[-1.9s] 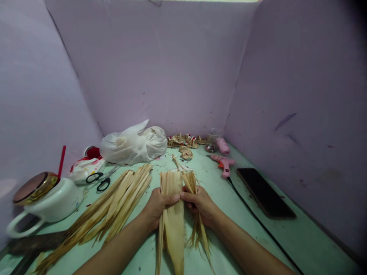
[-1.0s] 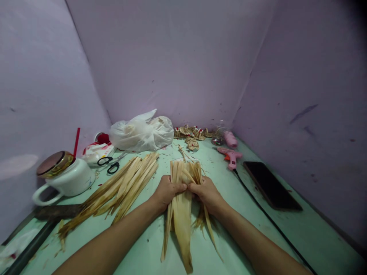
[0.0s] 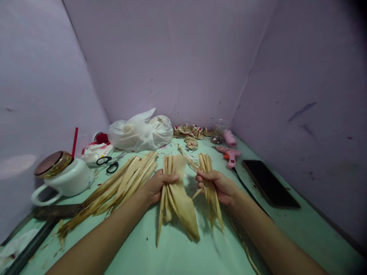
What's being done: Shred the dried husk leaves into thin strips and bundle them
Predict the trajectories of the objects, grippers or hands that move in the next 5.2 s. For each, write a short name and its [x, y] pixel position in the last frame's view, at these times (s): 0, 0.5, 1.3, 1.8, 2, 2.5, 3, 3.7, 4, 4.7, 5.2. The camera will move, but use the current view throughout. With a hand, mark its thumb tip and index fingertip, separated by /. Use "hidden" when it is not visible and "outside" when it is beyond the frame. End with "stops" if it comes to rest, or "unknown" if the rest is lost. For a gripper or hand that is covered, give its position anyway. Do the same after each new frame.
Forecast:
bunch of wide dried husk leaves: [174, 192] [174, 194] [179, 201] [174, 192] [174, 193] [177, 198] [178, 199] [180, 201] [179, 202] [175, 193] [172, 193]
bundle of thin husk strips: [210, 189] [211, 188] [201, 199] [213, 187] [234, 179] [200, 198] [200, 199] [202, 198] [201, 199] [209, 187] [247, 178]
left hand: [181, 178]/[183, 173] [183, 179]/[184, 173] [189, 184]/[188, 181] [181, 178]/[179, 176] [181, 178]/[181, 174] [188, 186]/[188, 179] [189, 181]/[190, 182] [188, 188]/[191, 184] [187, 189]/[187, 186] [182, 178]/[183, 174] [181, 178]/[179, 174]
right hand: [195, 173]/[199, 176] [196, 171]/[199, 174] [184, 184]/[190, 189] [199, 170]/[200, 171] [225, 158]/[225, 157] [179, 185]/[185, 187] [182, 188]/[188, 190] [187, 187]/[191, 186] [186, 187]/[193, 191] [201, 175]/[198, 173] [235, 159]/[236, 159]

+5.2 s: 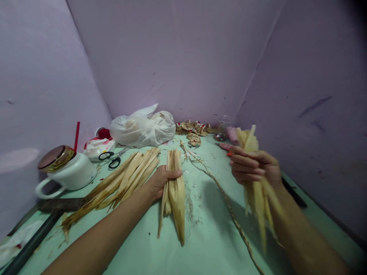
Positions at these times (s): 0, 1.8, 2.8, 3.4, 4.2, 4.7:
bunch of wide dried husk leaves: [174, 189] [177, 190] [183, 199] [181, 197] [175, 186] [178, 192]
bundle of thin husk strips: [254, 175] [259, 182] [208, 197] [207, 197] [237, 187] [230, 188]
left hand: [184, 174]/[182, 170] [186, 173]/[183, 172] [193, 185]/[194, 182] [191, 183]/[194, 181] [184, 173]/[183, 169] [187, 176]/[184, 173]
right hand: [243, 155]/[243, 156] [239, 158]/[240, 162] [190, 182]/[195, 183] [190, 181]/[190, 182] [223, 163]/[219, 162] [216, 172]/[215, 169]

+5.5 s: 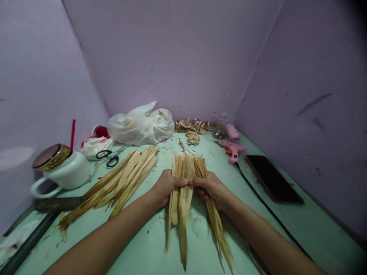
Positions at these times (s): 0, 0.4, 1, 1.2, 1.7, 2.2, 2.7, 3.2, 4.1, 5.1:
bunch of wide dried husk leaves: [182, 196] [183, 199] [177, 189] [171, 183] [176, 189] [182, 194] [183, 198] [174, 183] [172, 183] [180, 189]
bundle of thin husk strips: [208, 196] [207, 198] [209, 188] [228, 185] [227, 182] [209, 195] [207, 198] [217, 184] [251, 175] [209, 195]
left hand: [192, 184]/[192, 178] [194, 184]/[191, 180] [187, 174]/[187, 170] [178, 166]/[178, 163] [187, 173]/[185, 170] [193, 181]/[197, 176] [195, 185]/[197, 185] [185, 173]/[183, 170] [185, 177]/[181, 173] [193, 182]/[191, 177]
right hand: [189, 181]/[194, 180] [190, 183]/[194, 185] [198, 173]/[196, 172] [212, 163]/[213, 161] [213, 165]/[220, 167] [188, 183]/[195, 181] [188, 184]/[193, 188] [204, 167]/[203, 166] [243, 150]/[243, 152] [188, 180]/[196, 182]

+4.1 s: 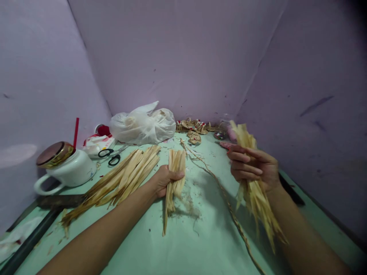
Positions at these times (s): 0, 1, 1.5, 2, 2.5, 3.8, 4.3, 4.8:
bunch of wide dried husk leaves: [175, 182] [183, 188] [182, 186] [182, 189] [182, 192] [184, 191] [183, 192] [178, 185]
bundle of thin husk strips: [253, 176] [212, 195] [209, 191] [237, 180] [210, 194] [217, 197] [216, 197] [220, 196]
left hand: [188, 176]/[184, 172] [196, 182]/[194, 177] [193, 176]/[193, 175] unknown
right hand: [247, 150]/[246, 152] [190, 179]/[199, 181] [193, 175]/[195, 177] [224, 155]/[224, 156] [196, 180]/[195, 177] [193, 190]/[200, 186] [192, 190]/[200, 185] [198, 191]/[203, 188]

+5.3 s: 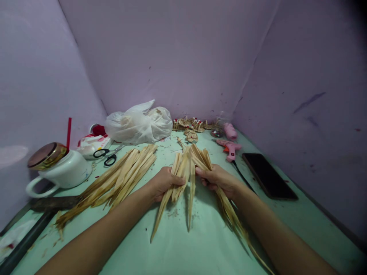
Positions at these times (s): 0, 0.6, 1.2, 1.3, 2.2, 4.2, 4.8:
bundle of thin husk strips: [217, 187] [226, 176] [238, 166] [224, 171] [208, 189] [265, 171] [204, 194]
left hand: [189, 184]/[188, 177] [187, 177]/[185, 175] [183, 173]/[181, 172] [183, 172]/[182, 171] [192, 178]/[188, 177] [184, 172]/[178, 171] [190, 179]/[189, 178]
right hand: [194, 171]/[198, 173] [214, 162]/[215, 162] [234, 156]/[231, 150] [218, 162]/[217, 157] [190, 174]/[197, 173] [238, 151]/[237, 153] [183, 178]/[186, 180]

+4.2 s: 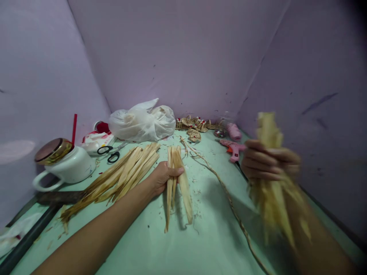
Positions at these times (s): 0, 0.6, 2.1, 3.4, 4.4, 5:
bunch of wide dried husk leaves: [177, 180] [181, 185] [181, 186] [177, 182] [179, 184] [183, 186]
bundle of thin husk strips: [271, 173] [207, 193] [204, 194] [262, 174] [203, 191] [208, 190]
left hand: [187, 171]/[181, 170] [193, 178]/[192, 178] [190, 180]/[189, 182] [189, 174]/[183, 175] [194, 180]/[190, 181] [196, 174]/[197, 185]
right hand: [244, 152]/[242, 154] [186, 177]/[189, 180] [190, 181]/[191, 181] [235, 163]/[235, 161] [189, 177]/[190, 176] [192, 170]/[197, 175]

